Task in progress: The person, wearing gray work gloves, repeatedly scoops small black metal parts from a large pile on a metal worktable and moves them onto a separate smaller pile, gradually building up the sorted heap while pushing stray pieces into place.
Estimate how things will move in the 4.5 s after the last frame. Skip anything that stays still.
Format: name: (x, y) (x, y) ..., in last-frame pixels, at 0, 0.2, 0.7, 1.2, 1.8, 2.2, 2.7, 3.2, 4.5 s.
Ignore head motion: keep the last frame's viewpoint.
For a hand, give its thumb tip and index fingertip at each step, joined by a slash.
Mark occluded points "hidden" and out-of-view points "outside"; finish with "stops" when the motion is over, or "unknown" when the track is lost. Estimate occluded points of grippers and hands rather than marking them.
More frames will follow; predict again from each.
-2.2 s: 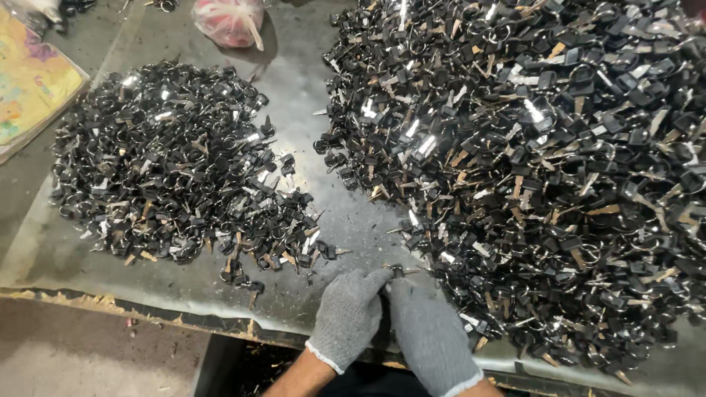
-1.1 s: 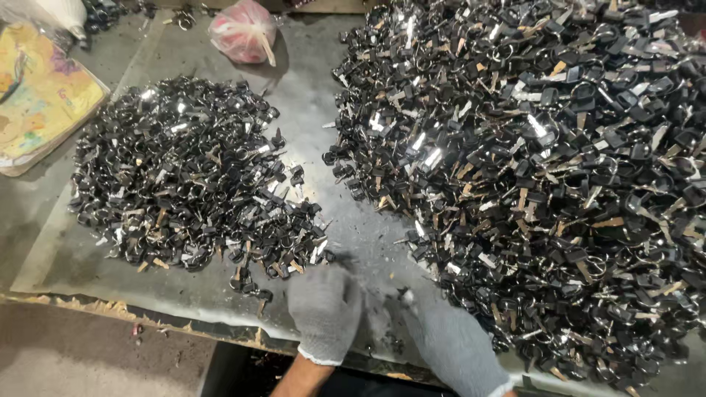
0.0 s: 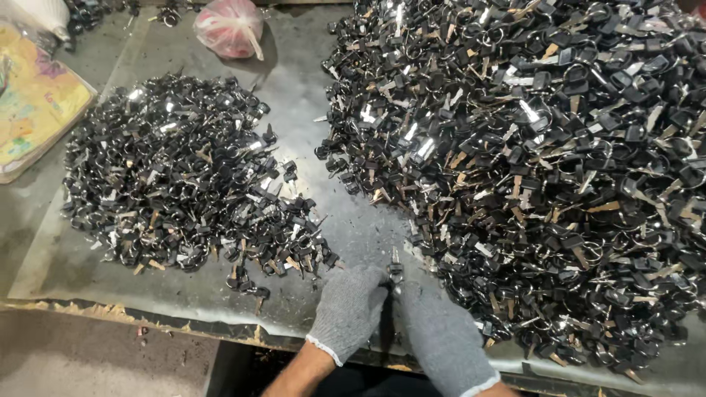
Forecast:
small trimming blade with taped handle: (418, 285) (413, 286) (402, 290) (400, 292) (398, 294) (396, 296) (404, 295) (414, 286) (396, 284)
black-headed keys on a ring: (395, 272) (393, 271) (397, 272) (396, 271) (393, 273) (395, 275) (400, 281) (399, 281) (321, 260)
left hand: (381, 294)/(381, 285) (378, 291)/(381, 285) (379, 294)/(381, 282) (379, 295)/(382, 288) (375, 296)/(382, 268) (377, 298)/(376, 283) (382, 304)/(376, 303) (382, 298)/(374, 298) (383, 288)/(382, 279)
right hand: (413, 307)/(413, 258) (415, 305)/(414, 272) (409, 305)/(422, 284) (411, 309)/(415, 264) (411, 310)/(413, 271) (411, 312)/(415, 290) (406, 322)/(415, 299) (416, 305)/(420, 286) (405, 299)/(413, 290)

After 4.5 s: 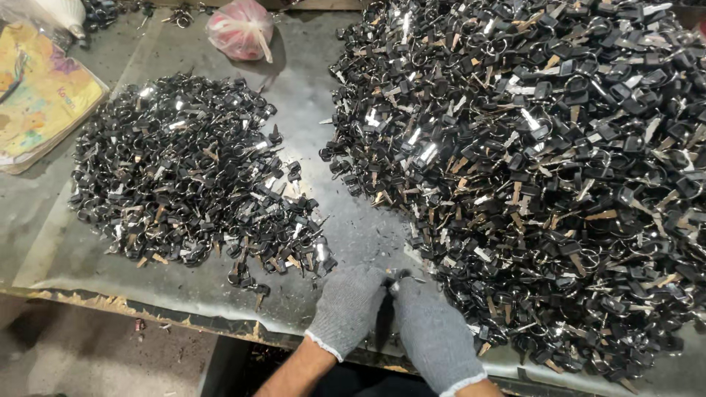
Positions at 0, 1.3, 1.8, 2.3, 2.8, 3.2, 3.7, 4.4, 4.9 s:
small trimming blade with taped handle: (395, 287) (402, 276) (395, 297) (402, 286) (400, 290) (400, 306) (402, 295) (403, 284) (404, 277)
black-headed keys on a ring: (394, 278) (389, 274) (398, 277) (354, 267) hidden hidden hidden hidden hidden
left hand: (382, 290)/(381, 281) (374, 290)/(384, 266) (379, 302)/(375, 301) (364, 274)/(360, 275) (310, 205)/(294, 192) (414, 266)/(414, 238) (382, 292)/(371, 268) (375, 287)/(375, 283) (379, 291)/(377, 282)
right hand: (403, 302)/(412, 293) (397, 297)/(406, 292) (413, 313)/(414, 275) (406, 301)/(416, 291) (406, 305)/(414, 288) (407, 307)/(417, 289) (413, 319)/(419, 290) (402, 324)/(411, 283) (407, 299)/(417, 293)

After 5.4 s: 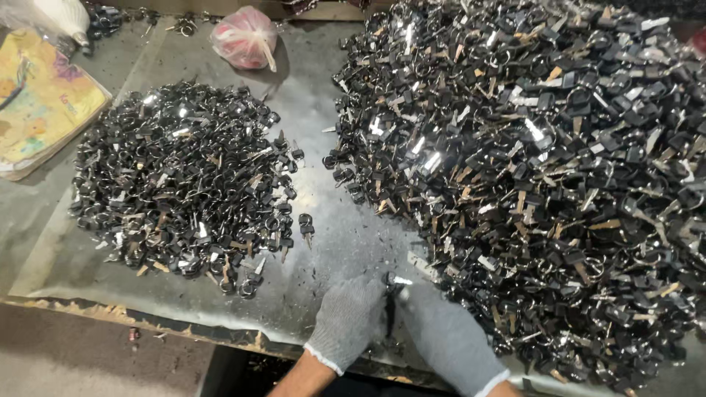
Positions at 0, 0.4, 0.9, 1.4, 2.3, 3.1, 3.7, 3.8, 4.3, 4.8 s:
small trimming blade with taped handle: (404, 293) (403, 292) (402, 291) (404, 282) (404, 297) (396, 294) (407, 298) (403, 298) (403, 305) (404, 311)
black-headed keys on a ring: (392, 281) (392, 285) (393, 283) (388, 285) (390, 288) (398, 282) (398, 287) (401, 287) (396, 279) (393, 298)
left hand: (380, 300)/(382, 285) (376, 300)/(378, 291) (379, 300)/(379, 284) (375, 305)/(376, 276) (391, 317)/(380, 310) (383, 304)/(381, 294) (381, 304)/(383, 292) (382, 304)/(384, 292) (382, 307)/(391, 286) (384, 308)/(377, 305)
right hand: (406, 312)/(412, 300) (407, 306)/(408, 278) (402, 305)/(408, 297) (395, 304)/(400, 282) (410, 322)/(421, 302) (396, 314)/(408, 305) (412, 315)/(423, 307) (415, 311)/(424, 303) (409, 316)/(417, 292) (430, 337)/(429, 310)

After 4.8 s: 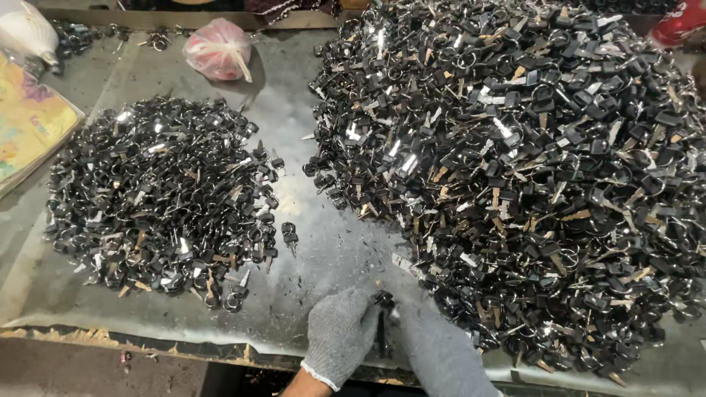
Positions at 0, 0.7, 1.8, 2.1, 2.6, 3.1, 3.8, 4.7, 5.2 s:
small trimming blade with taped handle: (395, 312) hidden (394, 301) (393, 301) (392, 301) (393, 299) (395, 296) (397, 311) (388, 328)
black-headed keys on a ring: (383, 300) (380, 302) (282, 224) stops
black-headed keys on a ring: hidden hidden hidden (403, 303) (391, 288) (390, 284) (386, 281) (377, 291) (375, 295)
left hand: (374, 311)/(367, 309) (375, 313)/(367, 314) (368, 230)/(359, 228) (389, 308)/(395, 286) (369, 305)/(372, 295) (373, 301)/(372, 299) (373, 305)/(378, 291) (374, 309)/(370, 305) (375, 310)/(369, 292)
right hand: (422, 337)/(420, 309) (399, 318)/(409, 303) (405, 327)/(408, 304) (408, 331)/(410, 314) (398, 320)/(410, 299) (410, 315)/(414, 287) (404, 314)/(408, 276) (416, 332)/(412, 298) (399, 337)/(391, 304)

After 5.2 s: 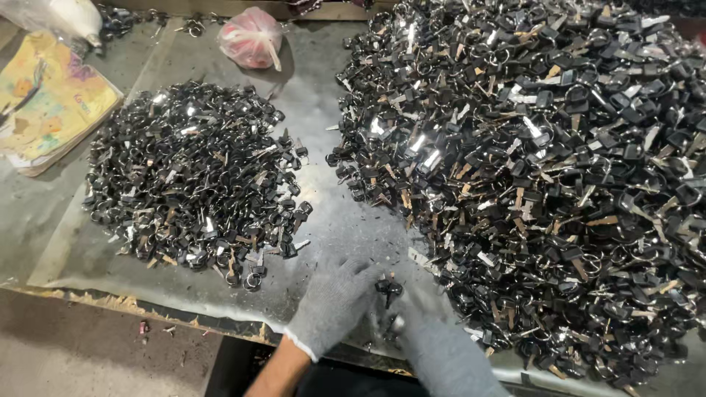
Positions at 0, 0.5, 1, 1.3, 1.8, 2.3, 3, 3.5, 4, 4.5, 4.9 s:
small trimming blade with taped handle: (397, 322) (407, 306) (410, 297) (411, 292) (413, 287) (414, 282) (412, 292) (411, 299) (401, 297) (392, 295) (414, 309)
black-headed keys on a ring: (387, 288) (393, 281) (394, 281) (396, 281) (396, 279) (397, 282) (403, 281) (402, 286) (396, 285) hidden hidden
left hand: (386, 302)/(382, 285) (389, 301)/(382, 284) (379, 299)/(381, 292) (385, 297)/(384, 283) (380, 297)/(387, 280) (382, 296)/(386, 277) (380, 302)/(394, 287) (390, 298)/(389, 273) (380, 296)/(384, 285) (382, 206)/(369, 194) (391, 282)/(390, 255)
right hand: (408, 332)/(402, 298) (404, 324)/(422, 289) (408, 318)/(410, 303) (410, 309)/(418, 294) (414, 316)/(417, 278) (412, 298)/(421, 288) (403, 331)/(402, 316) (414, 321)/(426, 293) (411, 314)/(412, 285) (403, 321)/(406, 283) (410, 324)/(422, 284)

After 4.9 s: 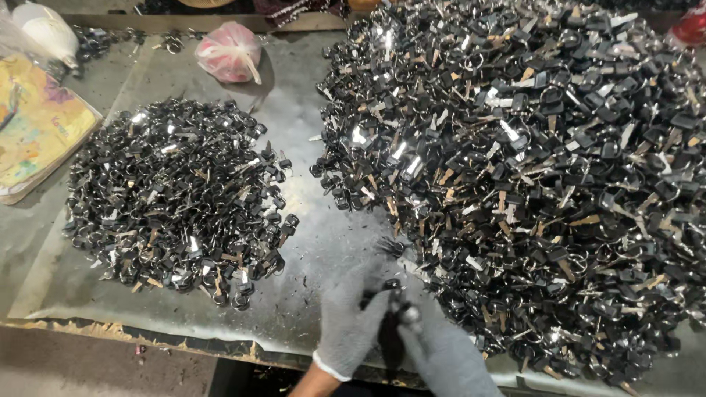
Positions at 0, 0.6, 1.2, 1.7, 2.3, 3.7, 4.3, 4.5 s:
small trimming blade with taped handle: (409, 315) (433, 307) (428, 285) (415, 292) (399, 300) hidden (401, 304) (399, 300)
black-headed keys on a ring: (392, 288) (398, 293) (404, 298) (397, 291) (396, 286) (394, 297) (393, 291) (379, 288)
left hand: (383, 290)/(381, 263) (391, 340)/(402, 326) (385, 313)/(384, 299) (379, 310)/(381, 299) (379, 312)/(382, 295) (378, 315)/(372, 306) (378, 316)/(374, 309) (388, 324)/(380, 313)
right hand: (406, 331)/(416, 289) (408, 323)/(417, 295) (414, 306)/(436, 291) (401, 325)/(410, 310) (404, 320)/(416, 303) (410, 339)/(413, 319) (414, 322)/(417, 306) (406, 317)/(416, 306)

